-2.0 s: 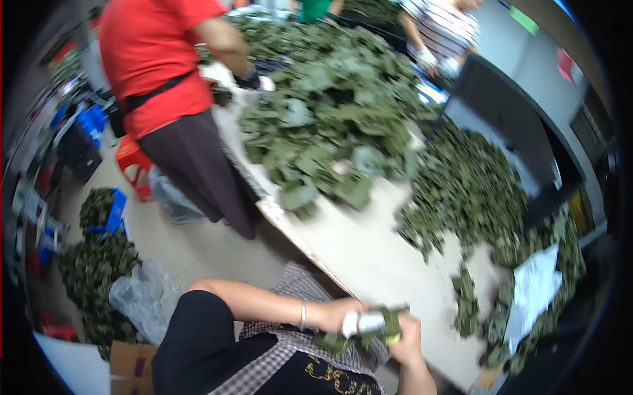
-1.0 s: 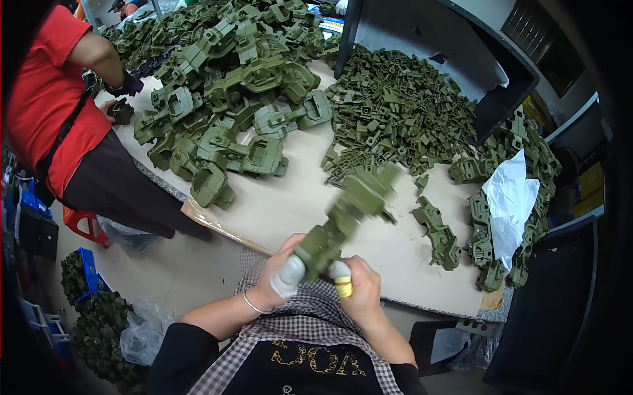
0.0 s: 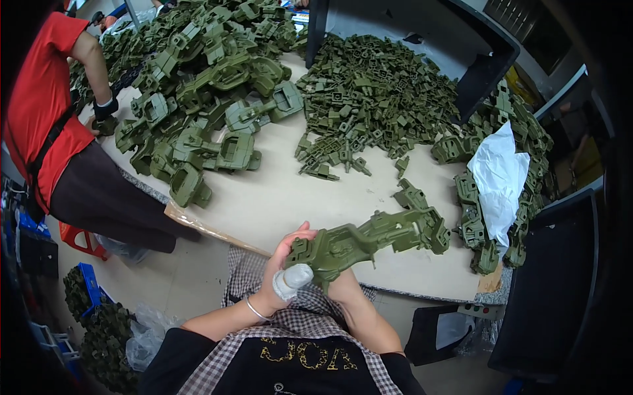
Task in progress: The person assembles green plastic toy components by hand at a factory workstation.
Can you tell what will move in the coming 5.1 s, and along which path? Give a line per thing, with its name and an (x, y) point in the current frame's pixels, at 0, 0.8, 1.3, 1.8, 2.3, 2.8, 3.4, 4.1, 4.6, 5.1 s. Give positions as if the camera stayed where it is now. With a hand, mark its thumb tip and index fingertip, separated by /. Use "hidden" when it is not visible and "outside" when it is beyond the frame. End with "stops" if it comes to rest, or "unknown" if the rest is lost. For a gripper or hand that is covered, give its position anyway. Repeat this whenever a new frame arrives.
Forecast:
green toy vehicle body half: (356, 245) (282, 212) (298, 232) (305, 225) (302, 224) (302, 217) (294, 223) (315, 241) (314, 241) (328, 230)
green toy vehicle body half: (420, 209) (387, 222) (313, 229) (316, 221) (313, 219) (311, 213) (301, 214) (330, 229) (331, 229) (328, 218)
left hand: (315, 271)/(311, 235) (256, 203)/(293, 203) (269, 223)/(306, 202) (306, 221)/(310, 202) (305, 221)/(311, 202) (289, 209)/(307, 200) (302, 229)/(309, 203) (335, 241)/(337, 219) (332, 239)/(335, 219) (294, 222)/(300, 201)
right hand: (305, 262)/(303, 240) (394, 257)/(411, 231) (308, 283)/(349, 240) (312, 270)/(342, 229) (310, 269)/(342, 229) (312, 263)/(341, 222) (324, 263)/(336, 223) (341, 252)/(350, 221) (339, 250)/(343, 219) (333, 242)/(351, 210)

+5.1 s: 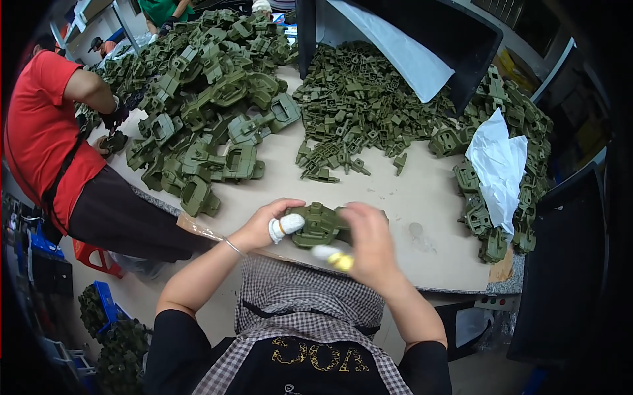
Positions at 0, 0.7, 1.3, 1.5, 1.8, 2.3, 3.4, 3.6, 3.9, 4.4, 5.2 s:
green toy vehicle body half: (331, 229) (334, 227) (171, 67) (170, 70) hidden hidden hidden hidden hidden hidden hidden
green toy vehicle body half: (331, 218) (335, 217) (178, 65) (177, 67) hidden hidden hidden hidden hidden hidden hidden
green toy vehicle body half: hidden (448, 139) (448, 132) (448, 129) (337, 189) (350, 245) (281, 247) (302, 261) (313, 295) (325, 301) (284, 203)
green toy vehicle body half: hidden (451, 133) (452, 129) (452, 128) (351, 194) (377, 239) (425, 220) stops
small green plastic toy part: hidden hidden hidden hidden hidden hidden (313, 237) (316, 261) hidden hidden (306, 193)
left hand: (300, 225)/(305, 205) (307, 233)/(311, 210) (158, 94)/(151, 84) (168, 102)/(152, 87) (290, 176)/(315, 171) (363, 260)/(355, 212) (270, 236)/(301, 232) (308, 276)/(306, 237) (308, 285)/(315, 268) (312, 312)/(317, 303) (250, 222)/(277, 227)
right hand: (337, 240)/(350, 207) (331, 229)/(333, 209) (434, 147)/(449, 121) (433, 144)/(452, 122) (346, 257)/(361, 220) (369, 237)/(389, 207) (326, 249)/(326, 239) (320, 268)/(324, 257) (327, 294)/(329, 284) (335, 299)/(335, 287) (362, 175)/(365, 164)

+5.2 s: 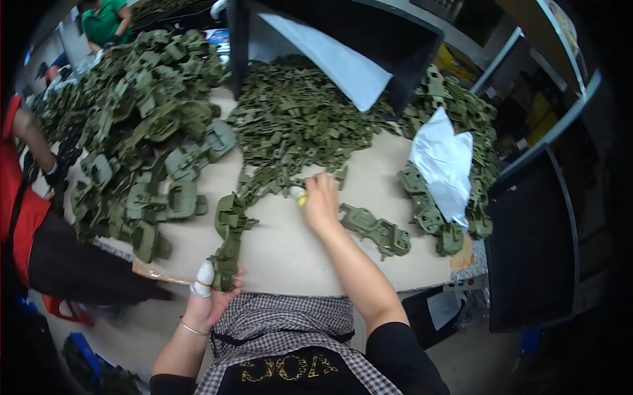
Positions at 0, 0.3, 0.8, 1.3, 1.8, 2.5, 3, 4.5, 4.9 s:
green toy vehicle body half: (229, 240) (234, 232) (322, 287) (327, 279) (252, 258) (249, 263) (255, 276) (251, 255) (270, 266)
green toy vehicle body half: (376, 230) (376, 230) (376, 230) (376, 230) (376, 230) (267, 255) (267, 267) (255, 245) (282, 251)
small green plastic toy part: (249, 223) (260, 207) (265, 216) (269, 224) (274, 232) hidden hidden hidden hidden
small green plastic toy part: (309, 182) (278, 259) (304, 320) (311, 316) hidden hidden hidden hidden hidden
left hand: (201, 262)/(229, 262) (215, 273)/(240, 255) (294, 317)/(275, 277) (299, 309)/(284, 274) (234, 264)/(263, 251) (221, 263)/(247, 233) (236, 277)/(255, 245) (250, 265)/(256, 251) (288, 262)/(290, 244)
right hand: (303, 193)/(304, 181) (297, 273)/(290, 262) (274, 309)/(264, 296) (277, 305)/(272, 285) (309, 307)/(302, 286) (285, 308)/(318, 262) (279, 320)/(300, 272) (291, 278)/(291, 242) (301, 275)/(298, 237)

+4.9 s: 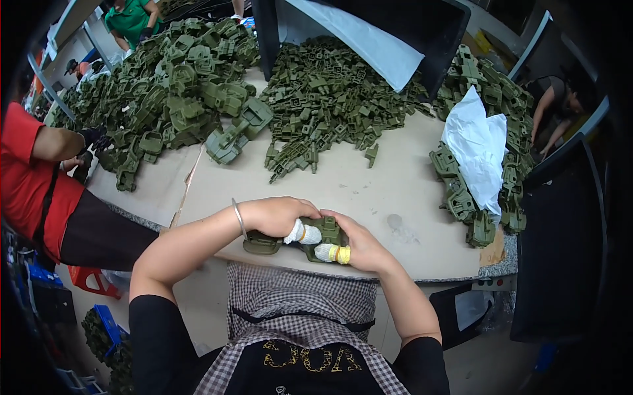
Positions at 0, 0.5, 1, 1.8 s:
green toy vehicle body half: (294, 240) (306, 230) (313, 225) (280, 205)
green toy vehicle body half: (309, 226) (309, 219) (313, 212) (285, 193)
left hand: (311, 237)/(317, 219) (290, 219)/(302, 195) (283, 225)/(286, 206) (255, 211)/(259, 186)
right hand: (324, 252)/(325, 213) (336, 236)/(338, 203) (306, 230)/(308, 206) (318, 235)/(323, 195)

